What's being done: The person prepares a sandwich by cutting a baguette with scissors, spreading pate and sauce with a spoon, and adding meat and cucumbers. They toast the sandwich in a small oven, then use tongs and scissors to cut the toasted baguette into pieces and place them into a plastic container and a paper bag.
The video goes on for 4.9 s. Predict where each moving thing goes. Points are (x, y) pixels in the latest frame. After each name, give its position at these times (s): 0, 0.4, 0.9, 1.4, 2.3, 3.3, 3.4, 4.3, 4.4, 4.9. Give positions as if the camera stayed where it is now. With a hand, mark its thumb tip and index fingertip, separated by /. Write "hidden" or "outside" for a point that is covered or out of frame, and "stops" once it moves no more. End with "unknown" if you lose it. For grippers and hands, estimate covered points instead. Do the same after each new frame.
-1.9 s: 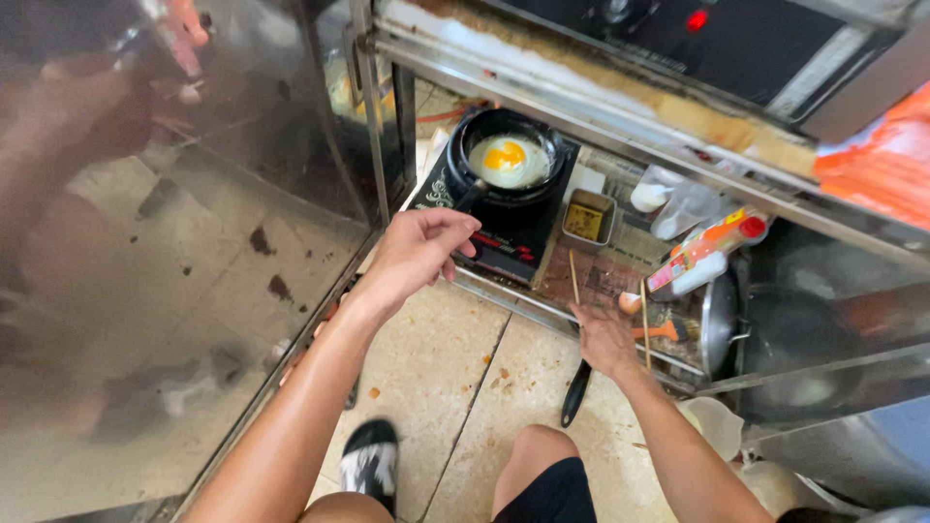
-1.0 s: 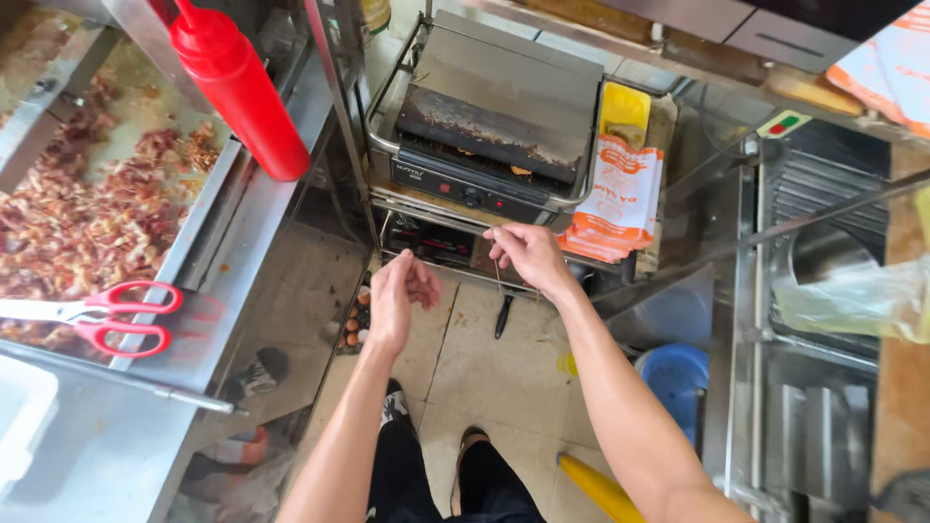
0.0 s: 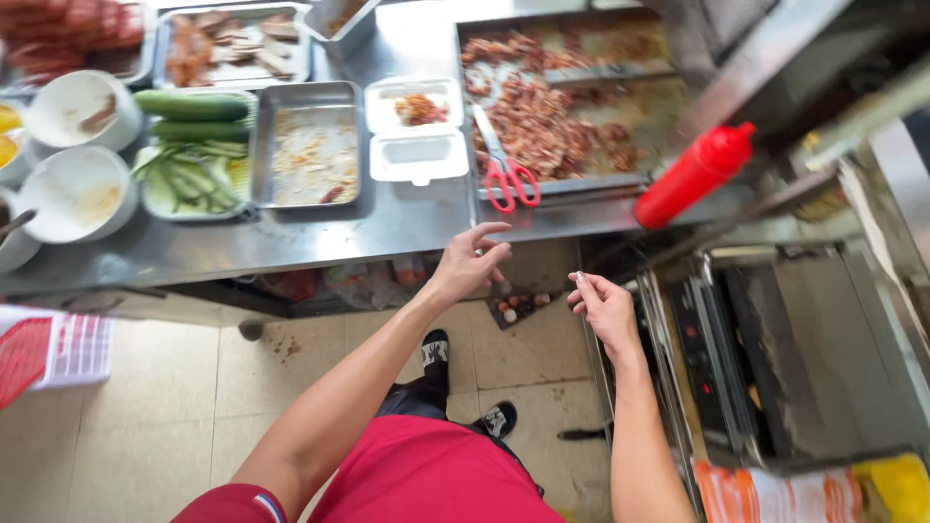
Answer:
baguette roll: hidden hidden hidden hidden outside (525, 237) (436, 223) (309, 121) (303, 109) (251, 52)
red-handled scissors: (501, 164) (501, 164) (501, 164) (501, 164) (501, 164) (501, 164) (501, 164) (484, 136) (459, 159) (313, 153)
left hand: (506, 247)/(508, 226) (434, 194)/(449, 201) (717, 339)/(738, 333) outside outside (513, 222)/(538, 216) (423, 195)/(452, 199) (272, 95)/(319, 103) (265, 86)/(315, 93) (206, 28)/(241, 32)
right hand: (578, 279)/(570, 279) (516, 214)/(509, 213) outside/(920, 439) outside outside (596, 313)/(585, 303) (531, 261)/(530, 254) (474, 153)/(484, 144) (445, 152)/(450, 144) (306, 157)/(303, 173)

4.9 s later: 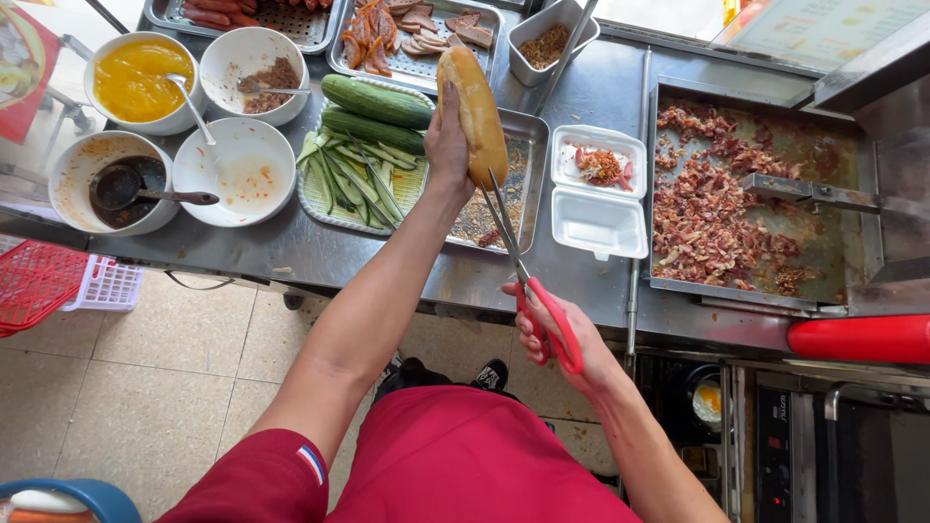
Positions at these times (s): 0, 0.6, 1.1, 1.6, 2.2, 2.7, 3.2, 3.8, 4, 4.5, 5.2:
baguette roll: (474, 119) (468, 136) (471, 152) (500, 186) (497, 184) (468, 183) (442, 173) (344, 103) (246, 98) (23, 142) (41, 155)
red-handled scissors: (526, 279) (503, 236) (501, 212) (534, 215) (693, 258) (674, 241) stops
left hand: (443, 86)/(467, 89) (438, 104)/(465, 109) (452, 127)/(472, 130) (493, 170)/(498, 160) (499, 182)/(487, 160) (469, 213)/(445, 152) (412, 177)/(438, 167) (330, 138)/(337, 104) (271, 154)/(210, 87) (94, 195)/outside (103, 205)/(10, 145)
right hand: (533, 299)/(503, 291) (500, 245)/(479, 242) (504, 224)/(478, 233) (540, 218)/(506, 229) (682, 282)/(709, 271) (471, 197)/(525, 138) (459, 187)/(462, 140) (358, 140)/(372, 57) (266, 133)/(269, 46) (166, 134)/(165, 109) (157, 79)/(161, 84)

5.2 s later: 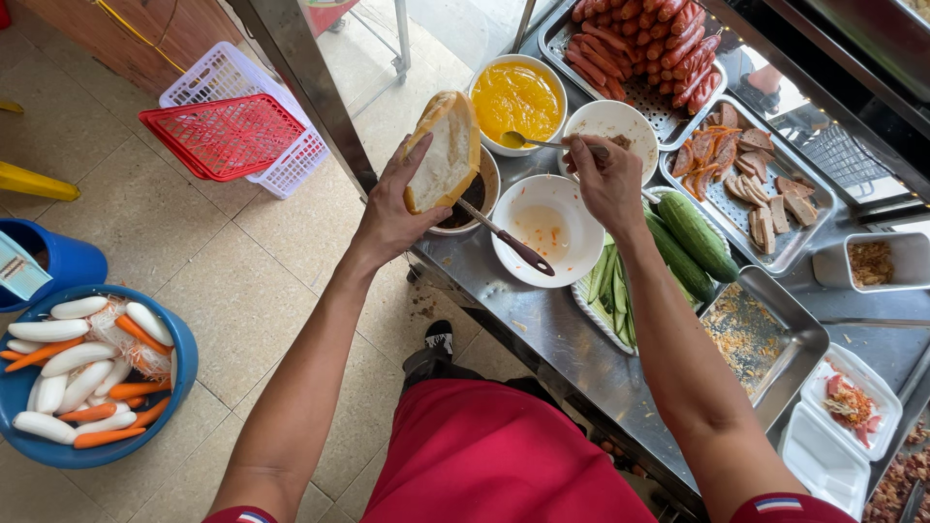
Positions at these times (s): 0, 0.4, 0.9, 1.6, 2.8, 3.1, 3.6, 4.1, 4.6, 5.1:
baguette roll: (443, 153) (444, 155) (487, 125) (475, 115) (520, 128) (518, 133) (524, 140) (558, 106) (546, 140) (596, 163)
long metal butter spoon: (546, 144) (542, 138) (513, 180) (492, 222) hidden hidden hidden hidden (520, 124) (520, 124)
metal pate spoon: (648, 195) (648, 195) (648, 195) (648, 195) (603, 171) (618, 181) (620, 180) (576, 206) (648, 125) (648, 195)
left hand: (453, 217)/(430, 133) (451, 221)/(430, 132) (485, 197)/(474, 98) (460, 196)/(469, 103) (516, 197)/(506, 98) (516, 200)/(506, 101) (514, 207)/(516, 105) (539, 190)/(553, 69) (506, 219)/(544, 125) (563, 243)/(583, 113)
right hand: (572, 141)/(563, 140) (586, 123)/(566, 131) (536, 228)/(528, 210) (535, 247)/(521, 237) (616, 177)/(614, 174) (651, 187)/(632, 186) (663, 191)/(641, 188) (572, 272)/(569, 251) (672, 136)/(661, 133) (633, 213)/(656, 189)

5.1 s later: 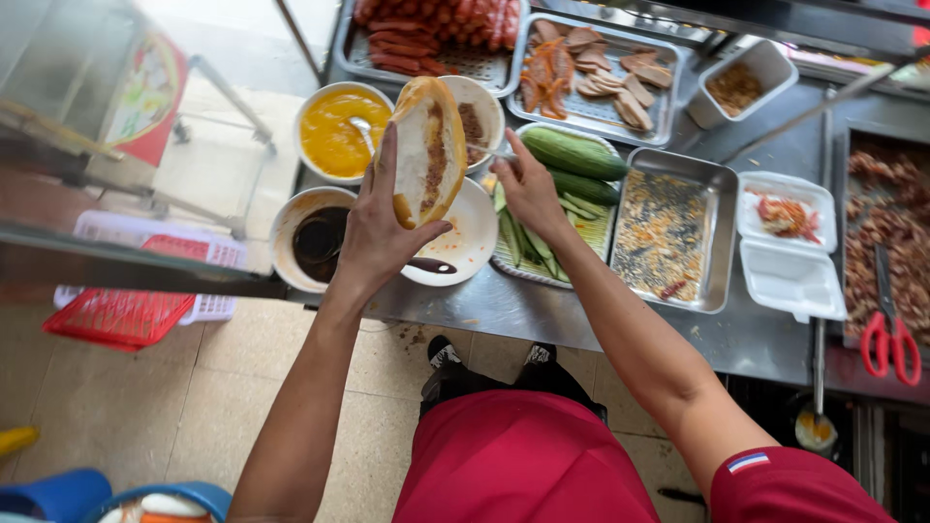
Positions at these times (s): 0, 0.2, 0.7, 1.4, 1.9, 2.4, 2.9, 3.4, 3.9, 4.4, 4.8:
baguette roll: (427, 151) (541, 160) (850, 284) outside outside outside outside (712, 255) (481, 290) (459, 251) (460, 235)
metal pate spoon: (487, 150) (423, 124) stops
metal tongs: (534, 235) (534, 235) (534, 235) (534, 235) (534, 235) (534, 235) (534, 235) (534, 235) (555, 252) (547, 256) (560, 238)
left hand: (449, 230)/(385, 120) (546, 241)/(502, 121) (812, 355)/(840, 239) (903, 390)/outside (900, 387)/(918, 291) outside (919, 355)/(913, 245) (741, 314)/(662, 233) (498, 323)/(442, 278) (481, 285)/(424, 234) (483, 270)/(423, 220)
right hand: (500, 162)/(508, 130) (575, 183)/(586, 152) outside outside outside outside outside (850, 262)/(828, 243) (528, 258)/(546, 226) (554, 242)/(559, 216) (559, 229)/(558, 214)

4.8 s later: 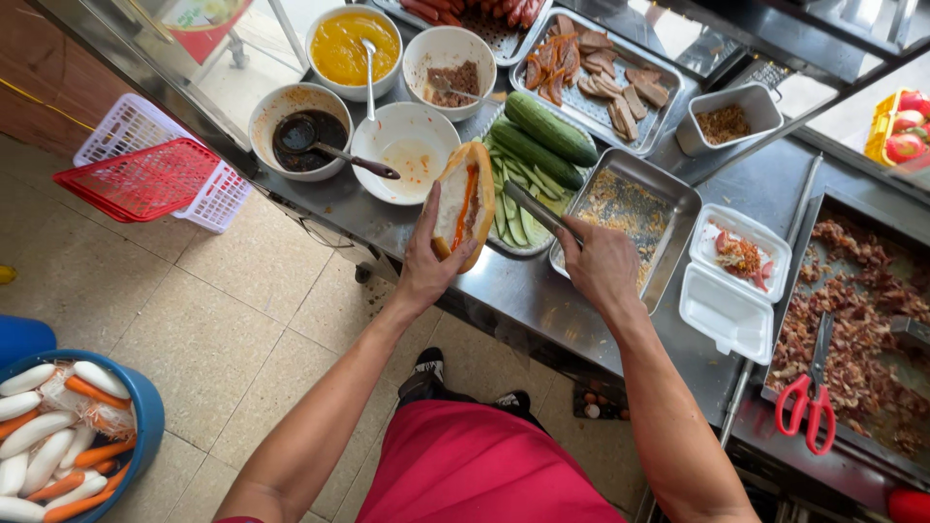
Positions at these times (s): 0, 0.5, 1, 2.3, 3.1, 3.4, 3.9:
baguette roll: (464, 206) (474, 202) (485, 202) (482, 185) (742, 386) (784, 438) (710, 268)
metal tongs: (543, 214) (544, 205) (557, 198) (544, 234) (775, 465) outside (803, 487)
left hand: (474, 245)/(434, 181) (489, 235)/(438, 179) (507, 239)/(452, 183) (512, 240)/(453, 173) (711, 439)/(744, 346) (756, 489)/(789, 397) (706, 316)/(714, 236)
right hand: (557, 232)/(562, 220) (570, 226)/(571, 217) (607, 231)/(595, 228) (568, 273)/(571, 254) (787, 521)/(790, 513) outside outside

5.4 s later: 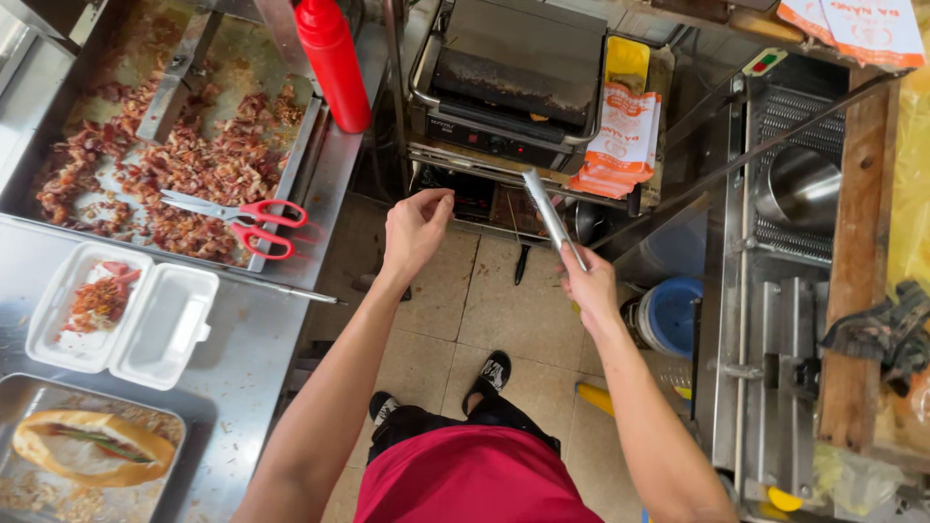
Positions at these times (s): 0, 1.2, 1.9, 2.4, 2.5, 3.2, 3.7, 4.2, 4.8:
red-handled scissors: (241, 219) (241, 219) (241, 219) (241, 219) (241, 219) (267, 190) (277, 182) (232, 193) (242, 262)
metal tongs: (555, 221) (521, 46) (576, 187) (452, 135) (389, 148) (104, 382) (26, 414) (24, 427) (8, 390)
flat toasted baguette: hidden (518, 10) (539, 149) (393, 68) (319, 76) (67, 319) (47, 330) (73, 331) (51, 321)
sandwich press lid: (516, 61) outside (513, 22) (535, 54) stops
left hand: (449, 200)/(448, 194) outside (453, 74)/(448, 63) (441, 168)/(462, 162) (407, 184)/(413, 170) (116, 426)/(154, 412) (3, 448)/(44, 440) outside/(38, 467) outside/(45, 387)
right hand: (563, 247)/(558, 247) (521, 69)/(522, 73) (607, 214)/(596, 209) (497, 185)/(500, 166) (438, 195)/(443, 178) (310, 220)/(283, 173) (283, 200)/(268, 201) (246, 204)/(231, 213) (239, 280)/(239, 286)

